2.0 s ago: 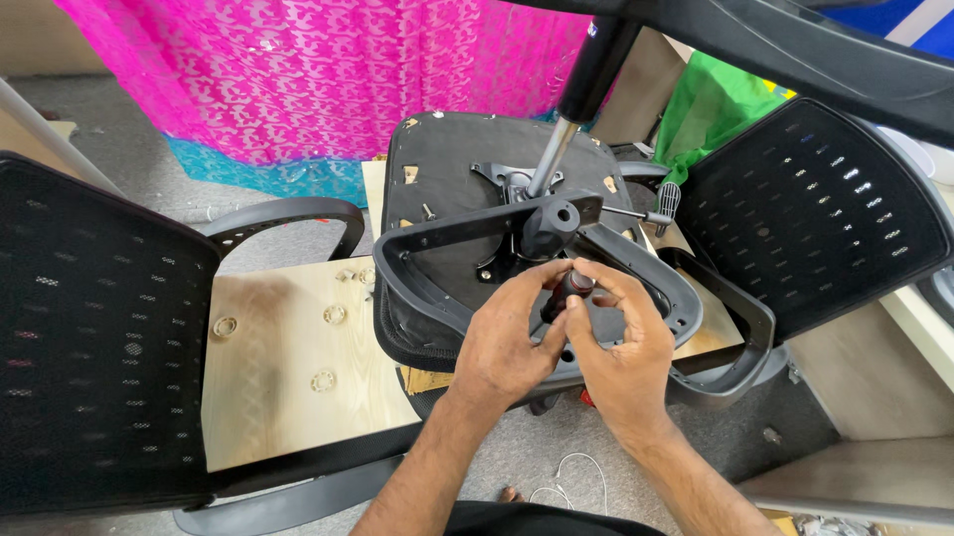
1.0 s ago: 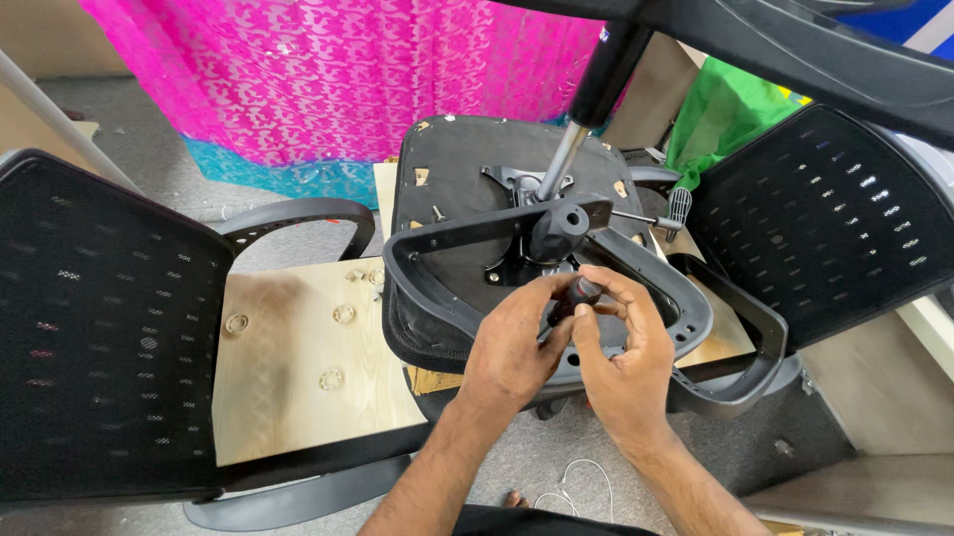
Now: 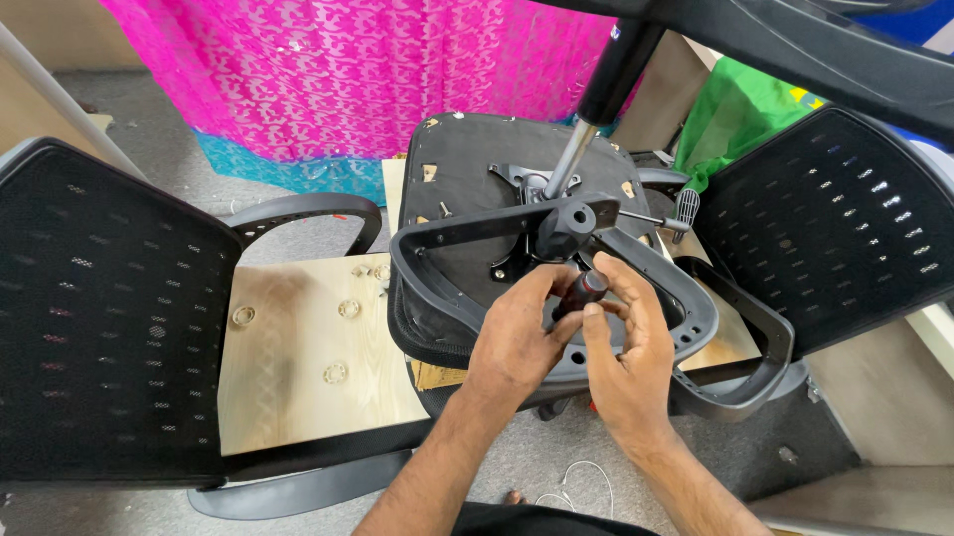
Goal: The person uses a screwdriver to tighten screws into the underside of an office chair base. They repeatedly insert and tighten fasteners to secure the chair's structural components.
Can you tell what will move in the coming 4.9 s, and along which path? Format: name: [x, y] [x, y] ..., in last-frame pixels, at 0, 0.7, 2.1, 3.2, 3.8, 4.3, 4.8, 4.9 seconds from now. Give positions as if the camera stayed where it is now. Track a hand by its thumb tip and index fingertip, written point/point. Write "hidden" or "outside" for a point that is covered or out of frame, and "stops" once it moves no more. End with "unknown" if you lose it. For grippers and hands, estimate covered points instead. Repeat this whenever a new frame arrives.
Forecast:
red and black screwdriver: [578, 295] [572, 283] [578, 280] [569, 276] [567, 274] [568, 265] stops
left hand: [583, 318]/[570, 279] [597, 297]/[568, 270] [598, 296]/[574, 260] [591, 289]/[569, 263] [580, 293]/[558, 270] [575, 287]/[563, 260] stops
right hand: [592, 312]/[600, 264] [552, 329]/[557, 317] [550, 331]/[555, 313] [547, 337]/[548, 314] stops

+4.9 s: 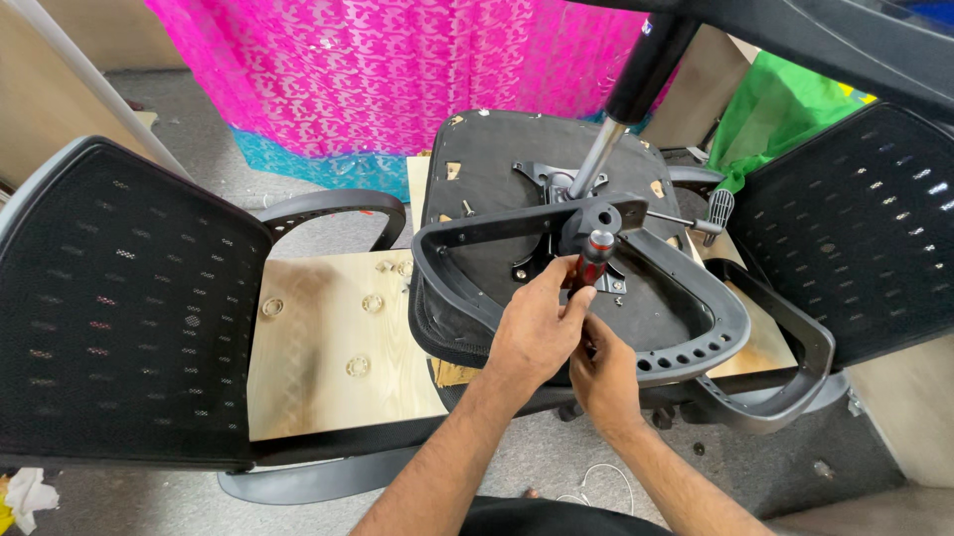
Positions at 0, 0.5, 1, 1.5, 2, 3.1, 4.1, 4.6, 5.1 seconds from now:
red and black screwdriver: [589, 265] [593, 267] [590, 273] [588, 270] [578, 273] [595, 265] [586, 260] [593, 259] [612, 261]
right hand: [572, 337]/[565, 320] [571, 338]/[569, 315] [568, 341]/[569, 318] [571, 335]/[568, 316] [573, 329]/[567, 315] [574, 323]/[570, 313] [565, 322]/[562, 312] [569, 319]/[563, 310] [585, 314]/[582, 298]

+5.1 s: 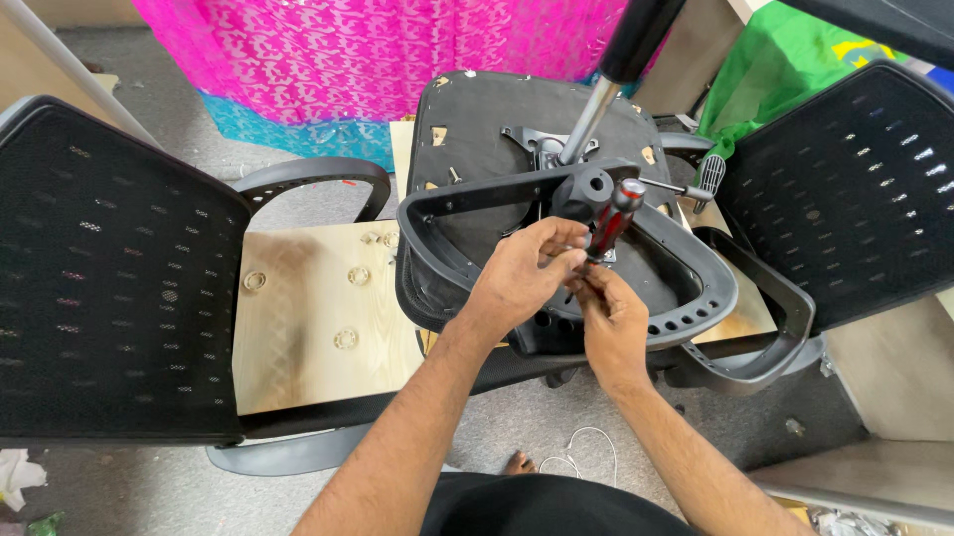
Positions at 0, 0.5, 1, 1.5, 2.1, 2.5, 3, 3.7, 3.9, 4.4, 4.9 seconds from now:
red and black screwdriver: [607, 231] [559, 236] [530, 250] [521, 252] [528, 250] [551, 243] [574, 230] [626, 237] [632, 244] [653, 337] [632, 357]
left hand: [579, 256]/[583, 235] [544, 305]/[549, 303] [543, 308]/[541, 300] [543, 309]/[543, 298] [552, 315]/[551, 307] [546, 311]/[549, 300] [560, 271]/[549, 262] [493, 258]/[484, 257] [486, 257]/[468, 258] [486, 244]/[462, 257] [491, 246]/[469, 262]
right hand: [578, 286]/[575, 270] [583, 287]/[583, 272] [579, 292]/[575, 279] [577, 297]/[572, 285] [585, 289]/[580, 280] [595, 281]/[590, 270] [609, 281]/[603, 266] [620, 283]/[617, 276] [617, 285]/[618, 279] [609, 294]/[618, 296] [613, 297]/[626, 301]

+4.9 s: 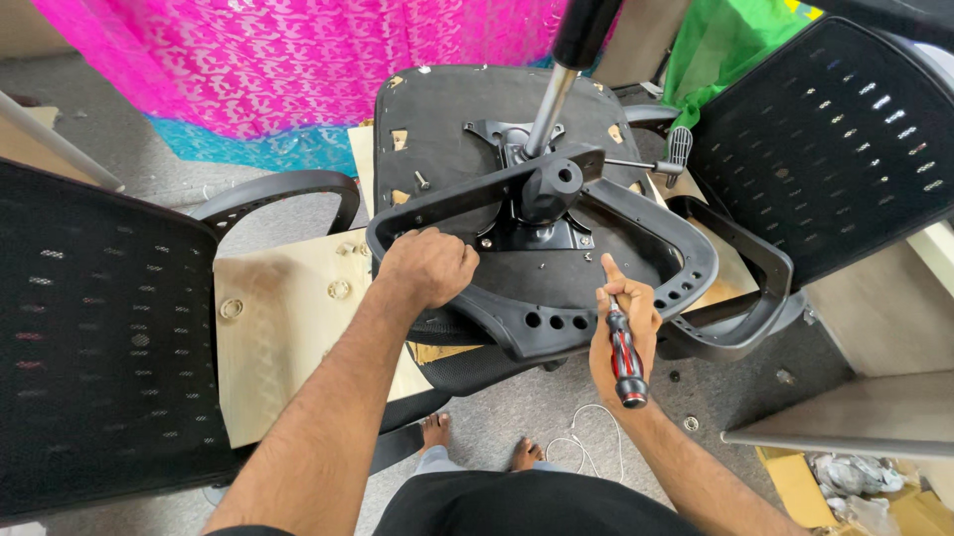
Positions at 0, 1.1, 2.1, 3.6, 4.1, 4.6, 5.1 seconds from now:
red and black screwdriver: [623, 348] [513, 266] [483, 254] [455, 237] [462, 242] [450, 245] [448, 241]
black loop armrest with a row of holes: [541, 253] [553, 265] [551, 260] [559, 266] stops
left hand: [470, 251]/[449, 269] [502, 289]/[503, 248] [440, 276]/[448, 275] [455, 266]/[467, 232] [470, 260]/[454, 231] [463, 265]/[440, 240] [457, 262]/[448, 233]
right hand: [597, 291]/[611, 293] [492, 291]/[499, 262] [466, 265]/[488, 225] [445, 256]/[449, 213] [459, 259]/[463, 220] [441, 258]/[449, 230] [428, 250]/[438, 225]

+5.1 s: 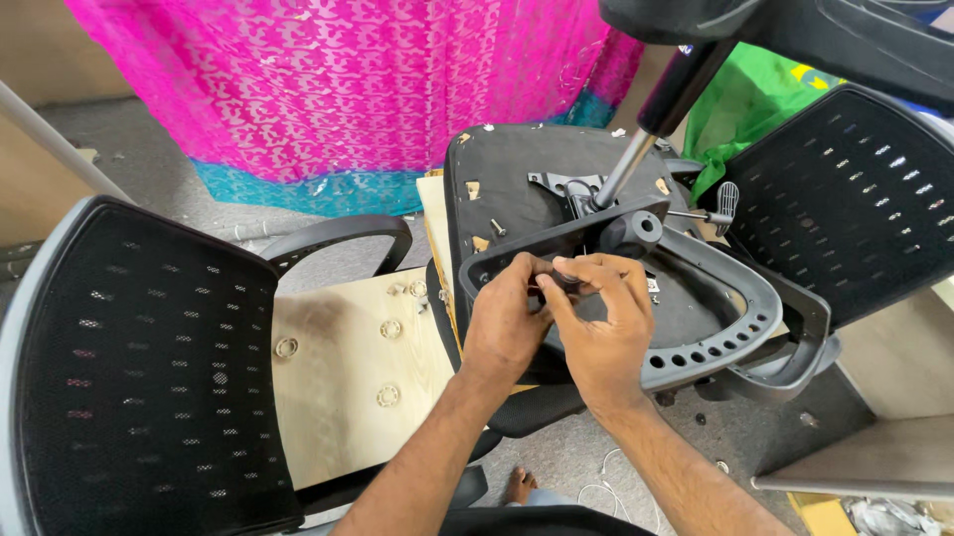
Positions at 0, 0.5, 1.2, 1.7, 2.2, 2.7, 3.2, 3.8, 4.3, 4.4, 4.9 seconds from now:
left hand: [561, 296]/[551, 270] [549, 301]/[541, 272] [559, 300]/[553, 267] [563, 298]/[554, 259] [562, 303]/[556, 260] [551, 304]/[554, 261] [570, 297]/[552, 258] [580, 288]/[552, 265] stops
right hand: [545, 285]/[561, 263] [541, 294]/[558, 269] [548, 293]/[565, 264] [550, 291]/[564, 258] [547, 298]/[565, 261] [542, 301]/[559, 260] [576, 309]/[581, 252] [547, 311]/[548, 298] stops

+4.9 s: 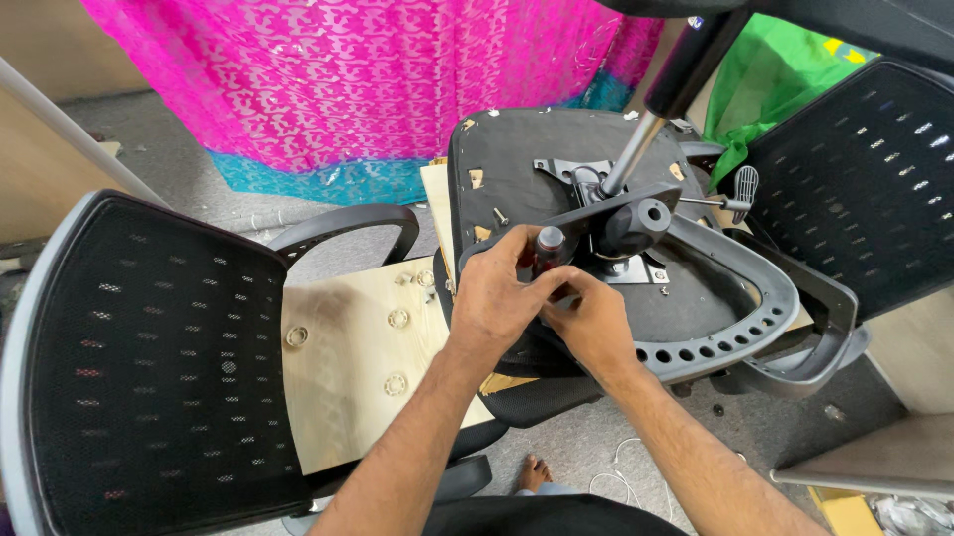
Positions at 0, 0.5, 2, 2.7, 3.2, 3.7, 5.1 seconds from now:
red and black screwdriver: [547, 253] [557, 246] [569, 246] [562, 247] [561, 248] [575, 252] [576, 262]
left hand: [570, 271]/[545, 240] [564, 263]/[556, 221] [574, 266]/[558, 222] [570, 265]/[559, 225] [566, 275]/[559, 232] [572, 280]/[567, 231] [574, 289]/[568, 255]
right hand: [543, 301]/[548, 281] [546, 298]/[538, 279] [564, 256]/[573, 223] [562, 254]/[571, 225] [564, 263]/[574, 228] [580, 264]/[584, 227] [585, 272]/[586, 233]

